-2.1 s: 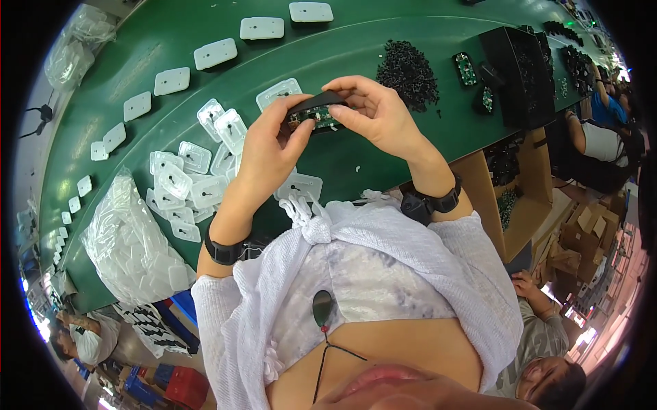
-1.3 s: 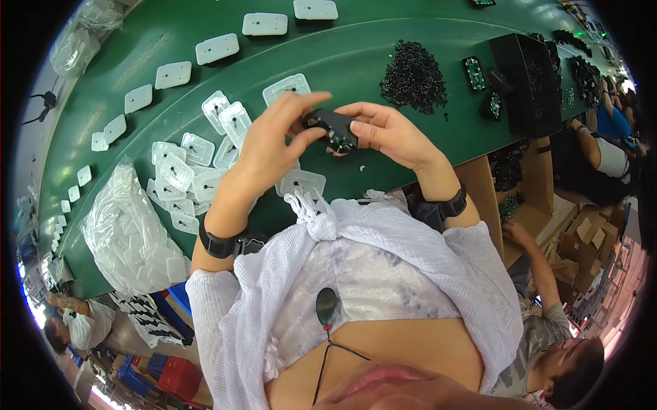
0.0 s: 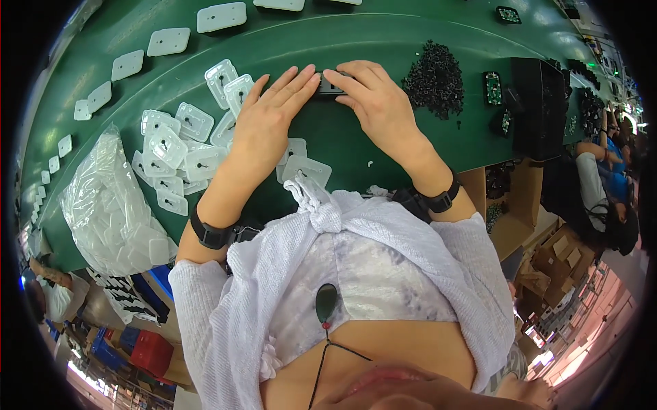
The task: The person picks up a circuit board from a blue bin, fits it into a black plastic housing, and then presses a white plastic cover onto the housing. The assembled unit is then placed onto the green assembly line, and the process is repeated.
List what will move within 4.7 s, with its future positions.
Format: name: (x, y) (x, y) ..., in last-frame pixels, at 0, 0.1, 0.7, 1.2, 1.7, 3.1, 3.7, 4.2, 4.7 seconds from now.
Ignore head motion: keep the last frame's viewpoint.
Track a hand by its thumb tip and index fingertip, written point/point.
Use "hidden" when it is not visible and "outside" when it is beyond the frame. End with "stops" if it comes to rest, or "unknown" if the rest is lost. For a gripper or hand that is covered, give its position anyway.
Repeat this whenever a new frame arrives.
black housing with circuit board: (330, 85) (329, 86) (331, 59) outside (377, 1) (360, 0) stops
white plastic cover: hidden hidden (345, 79) (390, 12) outside stops
black housing with circuit board: (507, 14) (507, 14) (507, 14) (507, 14) (507, 14) (370, 51) (333, 76) (323, 80) (325, 76)
white plastic cover: (240, 94) (240, 94) (240, 94) (245, 93) (239, 101) (325, 77) (309, 83) hidden hidden
left hand: (282, 108)/(315, 76) (289, 109)/(317, 75) (326, 87)/(320, 74) (265, 92)/(234, 79) (246, 117)/(232, 81) (301, 95)/(318, 61) (283, 99)/(305, 59) (277, 105)/(308, 68) (303, 106)/(310, 64)
right hand: (344, 97)/(331, 74) (345, 97)/(331, 73) (345, 79)/(341, 44) (388, 9)/outside outside (370, 42)/(374, 31) (344, 84)/(339, 56) (332, 92)/(324, 67) (331, 85)/(329, 59)

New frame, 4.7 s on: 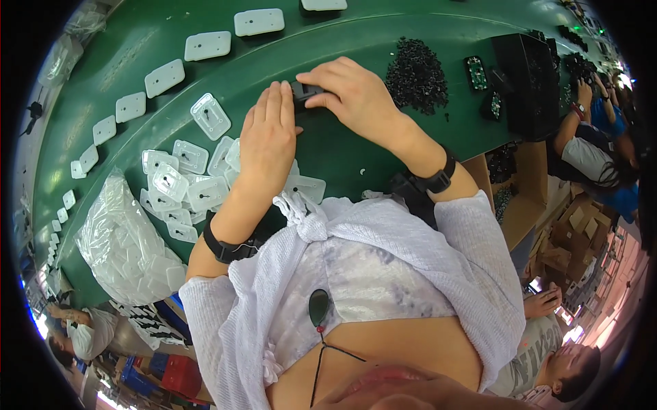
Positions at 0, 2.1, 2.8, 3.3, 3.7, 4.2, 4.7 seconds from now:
black housing with circuit board: (306, 92) (350, 11) (339, 14) (339, 14) (339, 14) hidden hidden
white plastic cover: hidden outside (324, 5) stops
black housing with circuit board: (475, 74) hidden (477, 70) (347, 106) (342, 105) (300, 102) (292, 100)
white plastic cover: (210, 116) (212, 113) (269, 95) (292, 97) (299, 100) hidden hidden
left hand: (291, 124)/(290, 83) (229, 119)/(195, 107) (256, 115)/(254, 78) (271, 117)/(275, 82) (278, 116)/(287, 78) (256, 130)/(283, 92) (279, 123)/(274, 86)
right hand: (313, 100)/(307, 76) outside (466, 71)/(480, 63) (344, 128)/(332, 90) (354, 119)/(345, 91) (315, 109)/(298, 90) (303, 102)/(290, 81)

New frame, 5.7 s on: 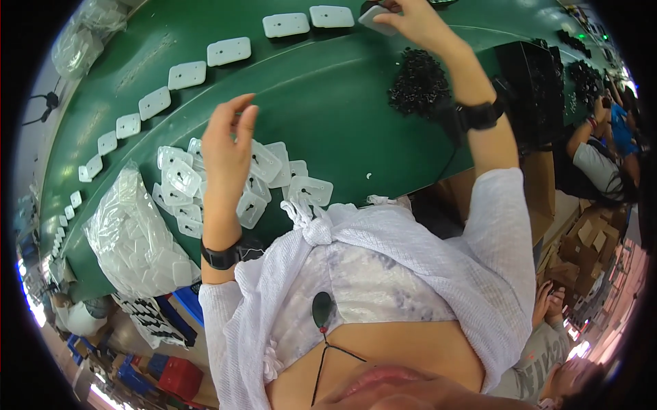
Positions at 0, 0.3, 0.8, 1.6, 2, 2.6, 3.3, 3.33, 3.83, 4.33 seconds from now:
white plastic cover: (380, 19) (377, 8) (357, 10) stops
black housing with circuit board: hidden hidden hidden (380, 32) (344, 86) (323, 88) (299, 107) (299, 107) (293, 89) (308, 110)
white plastic cover: (263, 161) (263, 161) (260, 159) (260, 145) (275, 119) (298, 104) (299, 109) (299, 109) (301, 112) (307, 137)
left hand: (256, 109)/(252, 99) (236, 147)/(223, 142) (280, 162)/(236, 144) (257, 169)/(252, 129) (266, 131)/(263, 95) (271, 113)/(285, 87) (278, 136)/(285, 102) (282, 136)/(286, 102) (295, 121)/(286, 106) (304, 146)/(292, 127)
right hand: (378, 18)/(373, 2) (375, 11)/(357, 3) outside (385, 36)/(383, 12) (343, 89)/(345, 68) (338, 94)/(325, 71) (313, 108)/(297, 95) (312, 109)/(298, 95) (304, 99)/(296, 78) (306, 138)/(298, 110)

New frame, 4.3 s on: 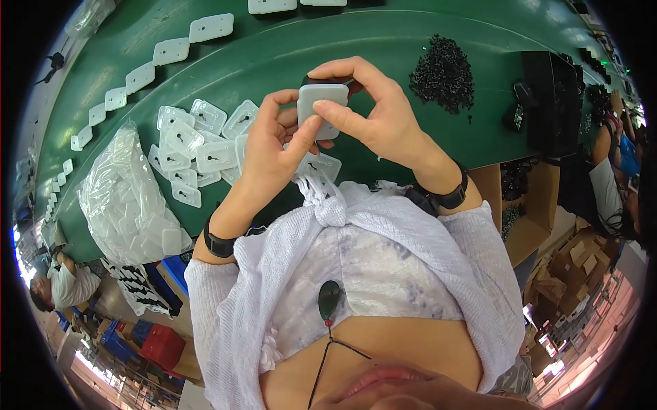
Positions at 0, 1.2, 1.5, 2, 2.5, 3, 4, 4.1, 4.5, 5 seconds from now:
black housing with circuit board: (326, 81) (377, 2) hidden hidden hidden hidden hidden hidden hidden hidden
white plastic cover: (321, 110) (393, 14) outside outside hidden hidden hidden hidden hidden hidden
black housing with circuit board: (514, 117) (514, 117) (514, 117) (514, 117) (514, 117) (517, 111) (362, 89) (361, 91) (368, 86) (343, 80)
white plastic cover: (241, 120) (241, 120) (241, 120) (243, 117) (245, 115) (254, 91) stops
white plastic cover: hidden hidden hidden hidden hidden hidden (286, 125) (290, 122) (299, 103) (318, 83)
left hand: (316, 119)/(305, 97) (318, 116)/(310, 88) (320, 117)/(318, 94) (279, 108)/(270, 90) (232, 135)/(239, 103) (237, 104)/(238, 75) (288, 147)/(293, 106) (289, 144)/(296, 103) (288, 123)/(294, 90) (302, 91)/(318, 59)
right hand: (321, 110)/(316, 79) (398, 18)/outside outside (456, 4)/outside (532, 87)/(536, 79) (506, 103)/(522, 103) (363, 83)/(372, 65) (362, 99)/(364, 73) (376, 100)/(368, 74) (357, 90)/(350, 61)

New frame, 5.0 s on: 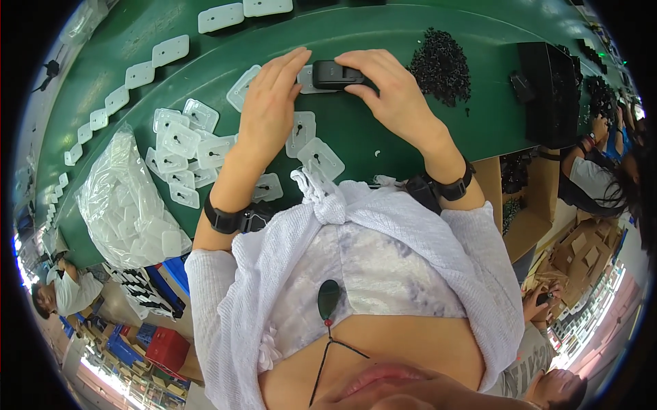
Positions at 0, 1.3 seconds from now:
black housing with circuit board: (337, 75) (320, 49)
white plastic cover: (312, 79) (325, 73)
left hand: (297, 89)/(311, 56) (315, 87)/(309, 73)
right hand: (352, 85)/(344, 56) (327, 70)/(318, 40)

